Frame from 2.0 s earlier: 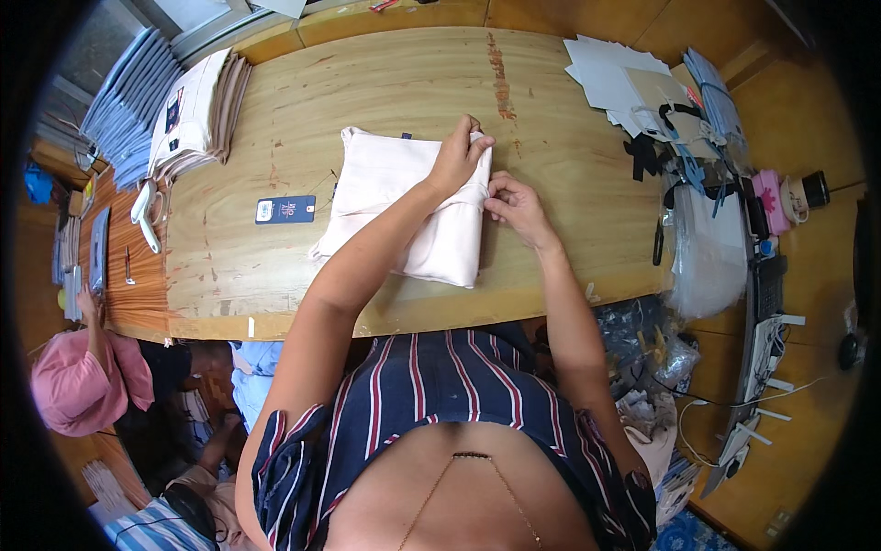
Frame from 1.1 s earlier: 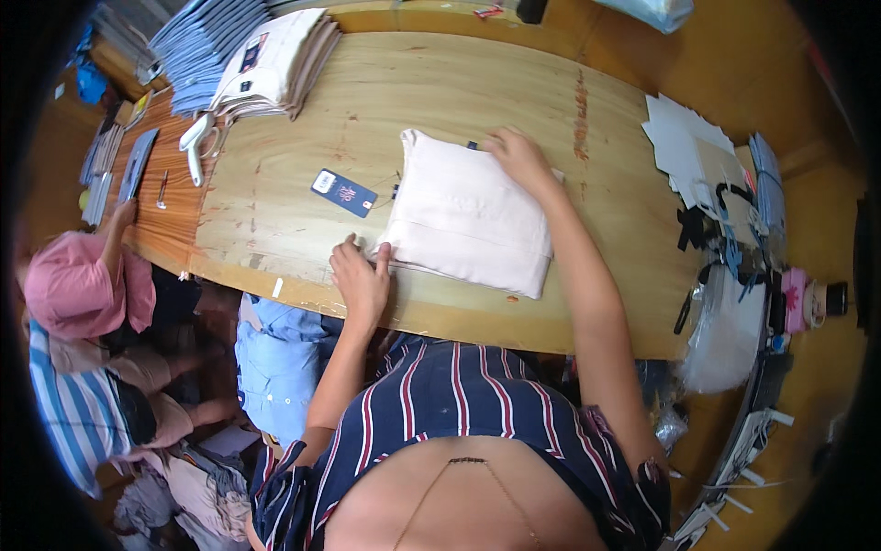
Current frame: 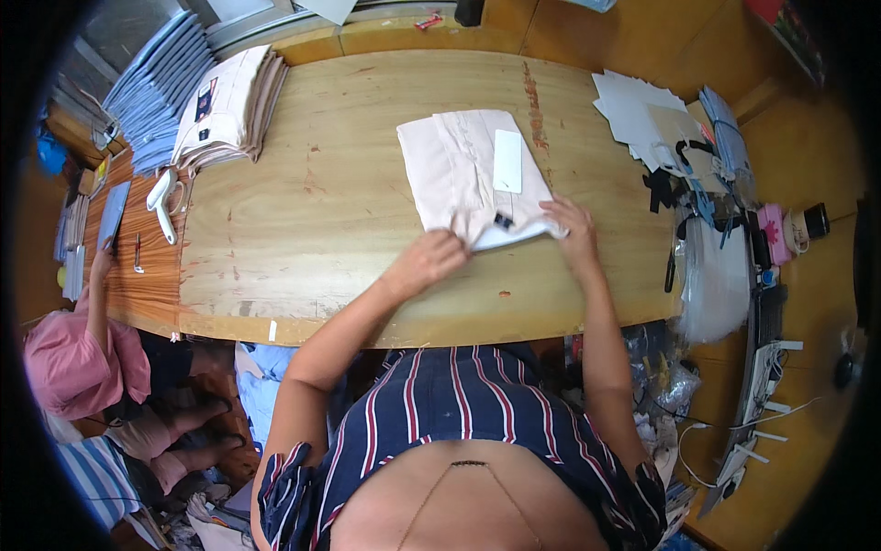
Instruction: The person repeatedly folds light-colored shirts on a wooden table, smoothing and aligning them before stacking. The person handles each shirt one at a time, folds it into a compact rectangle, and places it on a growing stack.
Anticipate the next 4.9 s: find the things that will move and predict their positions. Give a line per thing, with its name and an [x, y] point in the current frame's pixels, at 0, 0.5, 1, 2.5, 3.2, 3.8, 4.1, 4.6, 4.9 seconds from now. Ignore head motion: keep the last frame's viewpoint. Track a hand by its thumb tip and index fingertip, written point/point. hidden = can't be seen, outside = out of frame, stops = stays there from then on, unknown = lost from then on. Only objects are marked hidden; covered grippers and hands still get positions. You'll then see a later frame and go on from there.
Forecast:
folded pale pink shirt with tag: [475, 179] [489, 222] [491, 235] [726, 130] [739, 136] stops
pale pink long-sleeved shirt: hidden [640, 447] [640, 447] [640, 447] [640, 447] [620, 519] [623, 526] [604, 505] [605, 512]
left hand: [452, 265]/[462, 254] [515, 333]/[532, 322] [510, 206]/[519, 203] [566, 250]/[553, 228] [554, 298]/[563, 278] [593, 429]/[612, 425] [585, 449]/[602, 444] [574, 447]/[588, 444] [591, 478]/[605, 480]
right hand: [555, 223]/[543, 211] [548, 261]/[537, 255] [546, 272]/[540, 256] [737, 155]/[745, 161] [644, 468]/[661, 467] [546, 539]/[545, 545] [622, 500]/[620, 500] [527, 545]/[520, 549] [521, 547]/[517, 545]

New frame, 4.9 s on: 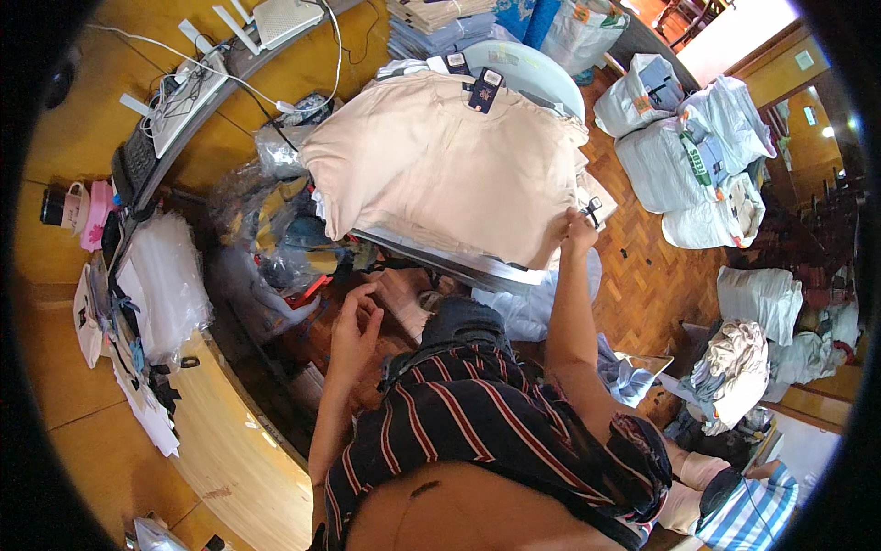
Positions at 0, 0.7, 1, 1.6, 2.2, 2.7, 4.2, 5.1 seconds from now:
pale pink long-sleeved shirt: [447, 165] [280, 359] [295, 530] outside [296, 500] [296, 516] [289, 537] [290, 496]
left hand: [378, 312]/[370, 286] [242, 480]/[229, 478] outside outside [335, 546]/outside [363, 546]/[361, 550] outside [355, 549]/outside
right hand: [568, 208]/[568, 213] [358, 308]/[337, 294] [248, 300]/[241, 288] [112, 405]/[111, 407] [209, 418]/[194, 416] [344, 538]/[345, 542] outside [240, 449]/[224, 444]

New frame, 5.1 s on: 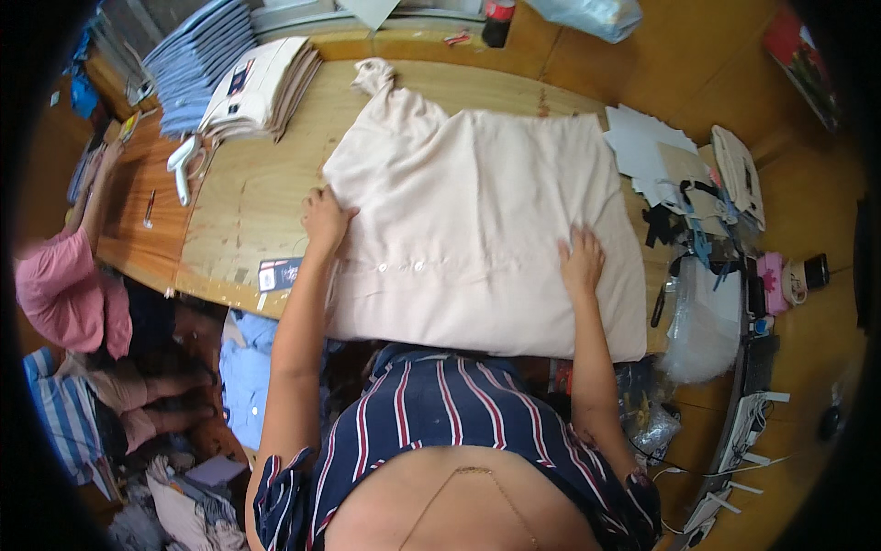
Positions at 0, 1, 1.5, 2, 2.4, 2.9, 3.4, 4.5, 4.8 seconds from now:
pale pink long-sleeved shirt: [475, 234] [464, 97] [447, 139] [452, 221] [453, 230] [437, 236] [465, 239] [439, 225] [439, 225]
grey cardboard sheet: [688, 179] [688, 179] [688, 179] [688, 179] [688, 179] [688, 179] [688, 179] [330, 238] [323, 248]
left hand: [348, 210]/[325, 188] outside [244, 174]/[248, 155] [306, 275]/[306, 265] [328, 272]/[314, 245] [257, 201]/[248, 187] [315, 169]/[311, 151] [259, 290]/[246, 276] [299, 289]/[283, 269]
right hand: [560, 242]/[576, 226] [763, 81]/[763, 73] [679, 218]/[681, 217] [602, 308]/[609, 283] [621, 310]/[632, 290] [618, 312]/[624, 301] [573, 176]/[583, 162] [401, 279]/[402, 251] [401, 296]/[403, 266]

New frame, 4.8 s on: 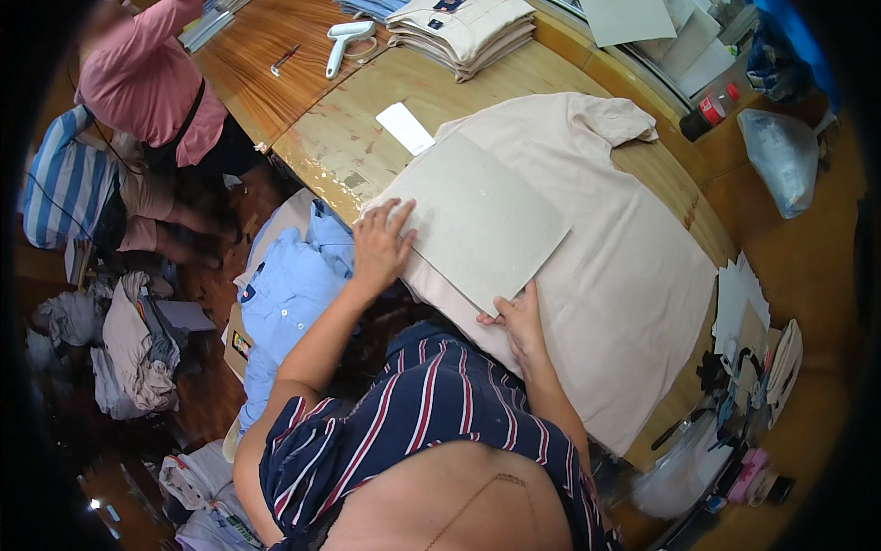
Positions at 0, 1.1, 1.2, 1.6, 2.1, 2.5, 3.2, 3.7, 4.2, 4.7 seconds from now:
pale pink long-sleeved shirt: [571, 262] [575, 261] [566, 263] [584, 291] [548, 305] [525, 284] [537, 282] [548, 308] [538, 315] [534, 305]
grey cardboard sheet: [478, 220] [475, 269] stops
small red wrapper: hidden hidden hidden hidden [475, 110] [475, 110] [475, 110] [586, 186] hidden hidden
left hand: [409, 231]/[407, 203] [522, 107]/[519, 94] [527, 106]/[523, 93] [436, 153]/[455, 144] [386, 252]/[409, 225] [394, 254]/[410, 231] [390, 252]/[414, 223] [373, 234]/[403, 211] [358, 225]/[387, 199] [366, 221]/[394, 196]
right hand: [498, 299]/[513, 273] [698, 278]/[711, 282] [702, 274]/[711, 276] [694, 391]/[718, 375] [659, 405]/[661, 393] [474, 156]/[463, 150] [494, 142]/[494, 133] [568, 183]/[577, 168] [703, 503]/[699, 509] [645, 325]/[643, 315]

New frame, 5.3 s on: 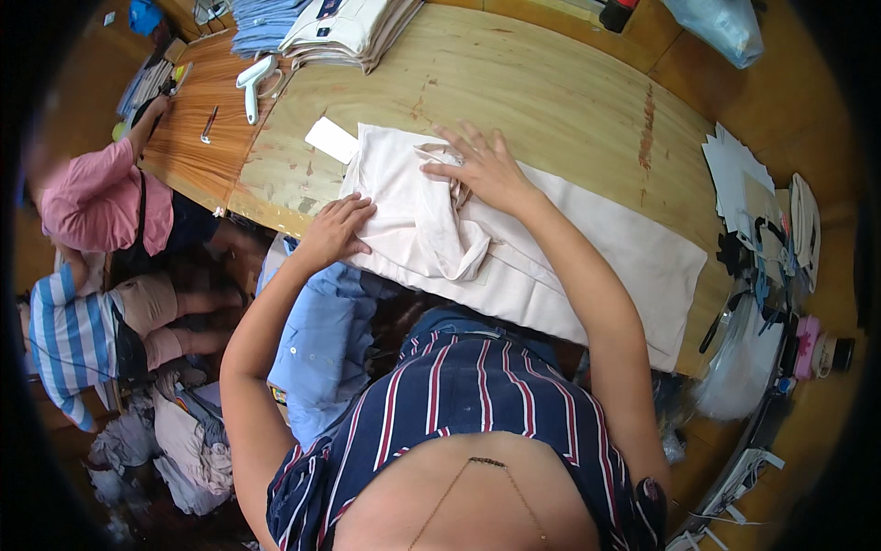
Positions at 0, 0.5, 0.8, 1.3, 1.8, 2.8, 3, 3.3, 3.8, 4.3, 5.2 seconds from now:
pale pink long-sleeved shirt: [516, 248] [522, 231] [524, 243] [522, 243] [527, 246] [524, 245] [524, 245] [524, 235] [536, 230] [550, 277] [545, 239]
left hand: [368, 253]/[374, 207] [370, 255]/[370, 200] [366, 252]/[375, 186] [404, 158]/[400, 146] [370, 147]/[366, 156] [391, 152]/[378, 148] [396, 178]/[388, 148] [420, 177]/[412, 143] [344, 272]/[332, 262] [293, 302]/[309, 274] [545, 237]/[562, 207]
right hand: [462, 181]/[440, 171] [509, 337]/[494, 329] [474, 335]/[450, 347] [637, 278]/[632, 264] [637, 293]/[633, 287] [573, 265]/[579, 230] [630, 277]/[651, 251] [662, 260]/[679, 246] [649, 374]/[665, 340] [699, 392]/[704, 379] [609, 243]/[621, 219]

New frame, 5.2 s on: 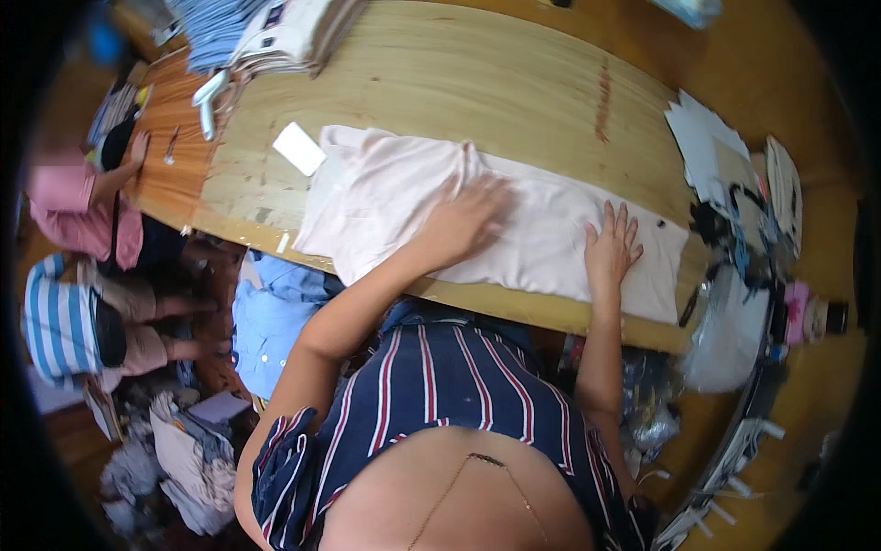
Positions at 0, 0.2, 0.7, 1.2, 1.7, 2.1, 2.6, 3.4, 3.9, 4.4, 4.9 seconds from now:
pale pink long-sleeved shirt: [496, 225] [481, 220] [466, 211] [468, 211] [504, 228] [496, 223] [449, 210] [449, 205] [465, 213] [459, 208] [459, 207]
left hand: [495, 222]/[510, 189] [321, 234]/[310, 214] [329, 226]/[321, 201] [322, 226]/[316, 194] [381, 232]/[379, 176] [452, 216]/[455, 176] [531, 181]/[537, 188] [585, 191]/[579, 178] [599, 248]/[605, 216] [569, 321]/[594, 276] [562, 303]/[584, 278]
right hand: [568, 221]/[578, 194] [404, 267]/[381, 254] [507, 70]/[531, 66] [573, 85]/[558, 72] [655, 254]/[658, 244] [631, 296]/[649, 302] [544, 267]/[540, 247] [593, 230]/[594, 226] [618, 252]/[615, 242] [585, 193]/[589, 192] [543, 230]/[532, 199]

